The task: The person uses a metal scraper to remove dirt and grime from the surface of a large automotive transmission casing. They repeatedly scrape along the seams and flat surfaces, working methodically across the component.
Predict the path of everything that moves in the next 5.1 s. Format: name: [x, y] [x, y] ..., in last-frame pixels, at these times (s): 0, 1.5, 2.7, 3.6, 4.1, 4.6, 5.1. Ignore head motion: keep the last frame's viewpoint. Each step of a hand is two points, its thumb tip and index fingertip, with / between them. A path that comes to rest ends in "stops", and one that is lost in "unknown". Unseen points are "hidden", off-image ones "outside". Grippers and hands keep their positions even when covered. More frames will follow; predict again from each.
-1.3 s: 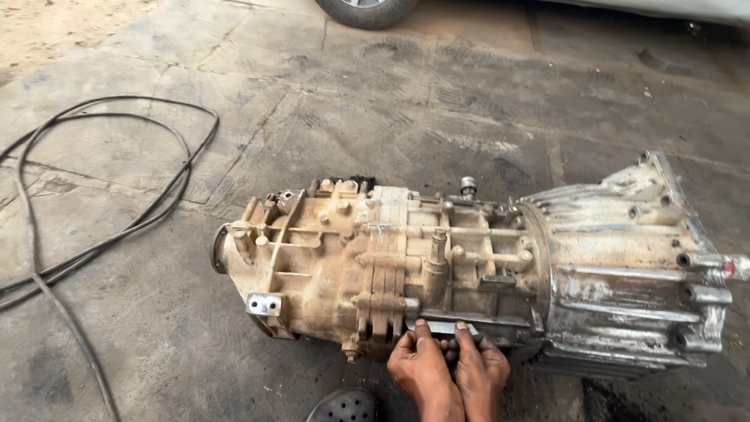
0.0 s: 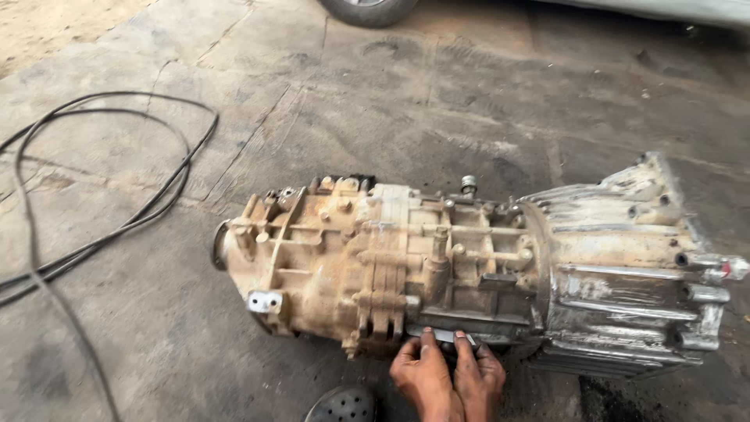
flat metal scraper blade: [442, 335] [449, 327] [447, 315] [447, 317] [456, 299] [444, 319] [445, 320]
left hand: [426, 328]/[437, 339] [435, 325]/[450, 336] [428, 311]/[443, 327] [431, 313]/[444, 329] [438, 292]/[442, 294] [428, 315]/[441, 326] [432, 312]/[448, 325]
right hand: [463, 331]/[457, 334] [470, 331]/[466, 335] [469, 318]/[462, 328] [471, 319]/[464, 327] [484, 305]/[474, 308] [470, 316]/[461, 323] [478, 313]/[469, 323]

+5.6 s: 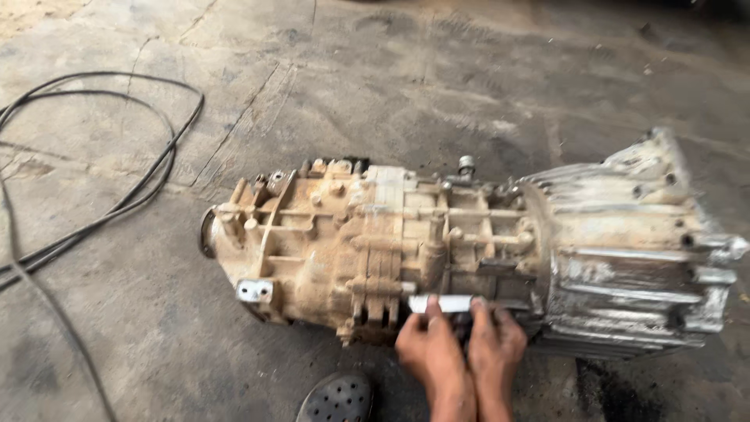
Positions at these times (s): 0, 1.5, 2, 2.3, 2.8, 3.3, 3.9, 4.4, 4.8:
flat metal scraper blade: [445, 304] [450, 310] [422, 331] [403, 348] [399, 359] [399, 349] [405, 344] [406, 344] [444, 327]
left hand: [434, 304]/[448, 320] [394, 203]/[385, 181] [411, 291]/[399, 241] [404, 283]/[398, 244] [412, 296]/[401, 245] [410, 298]/[399, 246] [405, 293]/[396, 242] [408, 295]/[396, 247] [400, 277]/[391, 255]
right hand: [482, 308]/[476, 313] [451, 318]/[445, 323] [431, 334]/[440, 338] [420, 329]/[430, 326] [417, 327]/[420, 333] [418, 326]/[415, 333] [421, 317]/[429, 312] [421, 315]/[422, 325] [451, 316]/[447, 313]

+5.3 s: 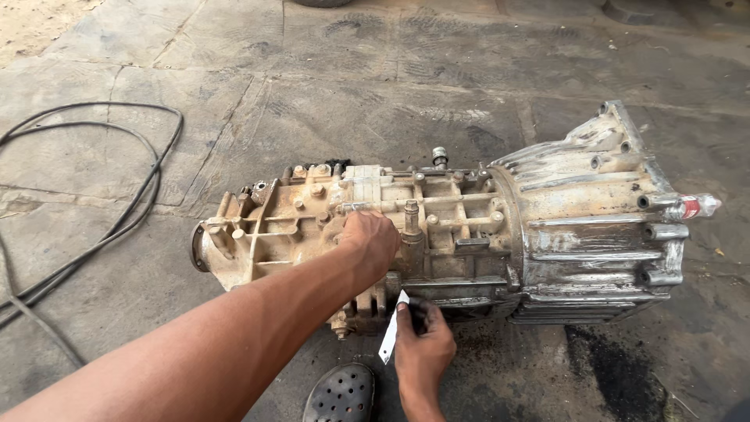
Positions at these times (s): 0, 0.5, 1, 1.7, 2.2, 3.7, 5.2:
flat metal scraper blade: [394, 327] [382, 307] [374, 300] [374, 300] [383, 307] [496, 305] [510, 282]
left hand: [371, 252]/[363, 249] [373, 252]/[370, 239] [373, 233]/[368, 236] [378, 230]/[371, 237] [377, 228]/[367, 238] [389, 236]/[376, 237] [382, 238]/[369, 244]
right hand: [399, 310]/[402, 307] [409, 299]/[408, 300] [400, 292]/[400, 293] [401, 290]/[400, 292] [406, 290]/[404, 291] [504, 303]/[501, 305] [500, 286]/[503, 288]

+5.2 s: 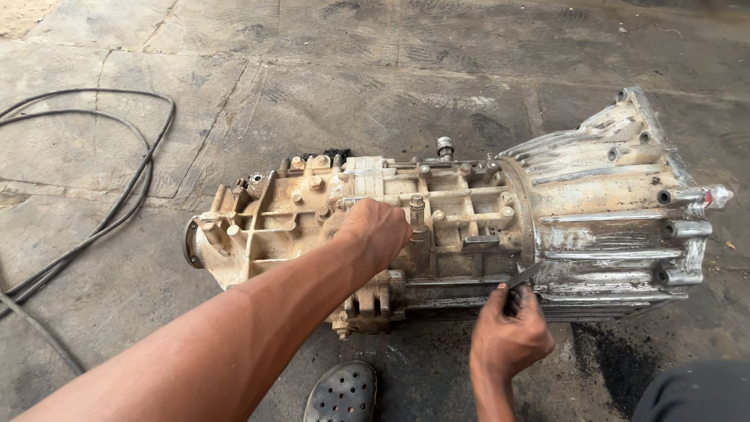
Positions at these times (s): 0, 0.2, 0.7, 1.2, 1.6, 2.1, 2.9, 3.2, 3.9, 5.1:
flat metal scraper blade: [517, 279] [461, 295] [498, 284] [507, 278] [440, 296] [478, 266] [542, 311] [550, 293] [560, 295] [520, 312]
left hand: [382, 234]/[368, 241] [379, 235]/[366, 243] [373, 238]/[368, 239] [377, 230]/[369, 237] [374, 229]/[365, 235] [377, 227]/[364, 237] [384, 235]/[370, 238] [383, 235]/[370, 235] [382, 223]/[369, 230] [369, 232]/[369, 214]
right hand: [506, 284]/[510, 285] [460, 283]/[461, 285] [489, 280]/[496, 278] [495, 284]/[503, 282] [434, 284]/[436, 290] [453, 280]/[484, 275] [556, 299]/[548, 302] [545, 296]/[558, 290] [540, 300]/[542, 301] [518, 329]/[522, 318]

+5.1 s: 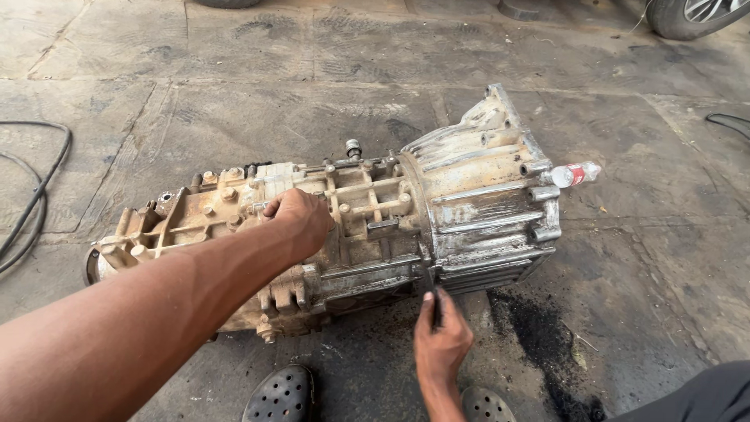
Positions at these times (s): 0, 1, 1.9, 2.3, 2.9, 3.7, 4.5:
flat metal scraper blade: [429, 287] [418, 286] [437, 289] [424, 294] [425, 295] [410, 304] [422, 292]
left hand: [285, 232]/[285, 216] [283, 243]/[283, 226] [282, 240]/[284, 224] [283, 243]/[281, 228] [281, 246]/[283, 228] [279, 245]/[279, 228] [291, 238]/[282, 236]
right hand: [428, 303]/[432, 293] [421, 299]/[423, 290] [431, 300]/[431, 300] [421, 302]/[421, 298] [422, 301]/[422, 296] [410, 309]/[413, 301] [418, 295]/[425, 294]

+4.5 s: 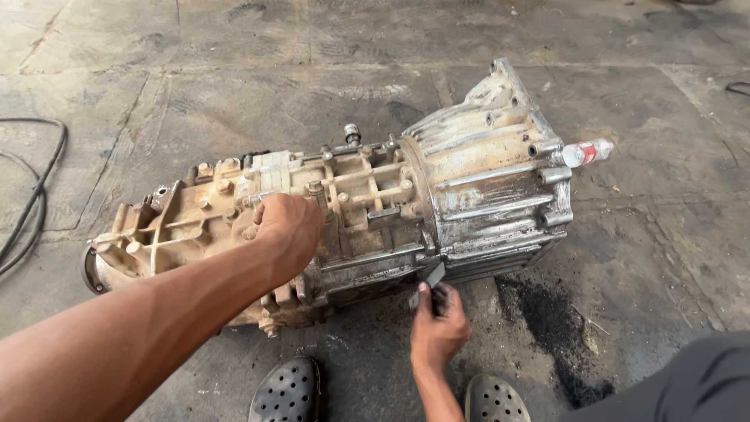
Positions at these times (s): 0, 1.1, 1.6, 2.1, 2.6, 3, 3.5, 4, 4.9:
flat metal scraper blade: [428, 285] [400, 296] [375, 303] [368, 304] [356, 308] [394, 288] [372, 301] [363, 306] [353, 307]
right hand: [424, 289]/[431, 288] [393, 288]/[396, 291] [372, 291]/[371, 300] [365, 293]/[367, 299] [349, 299]/[351, 297] [384, 296]/[385, 296] [376, 307]/[375, 304] [363, 318]/[365, 313] [350, 305]/[349, 306]

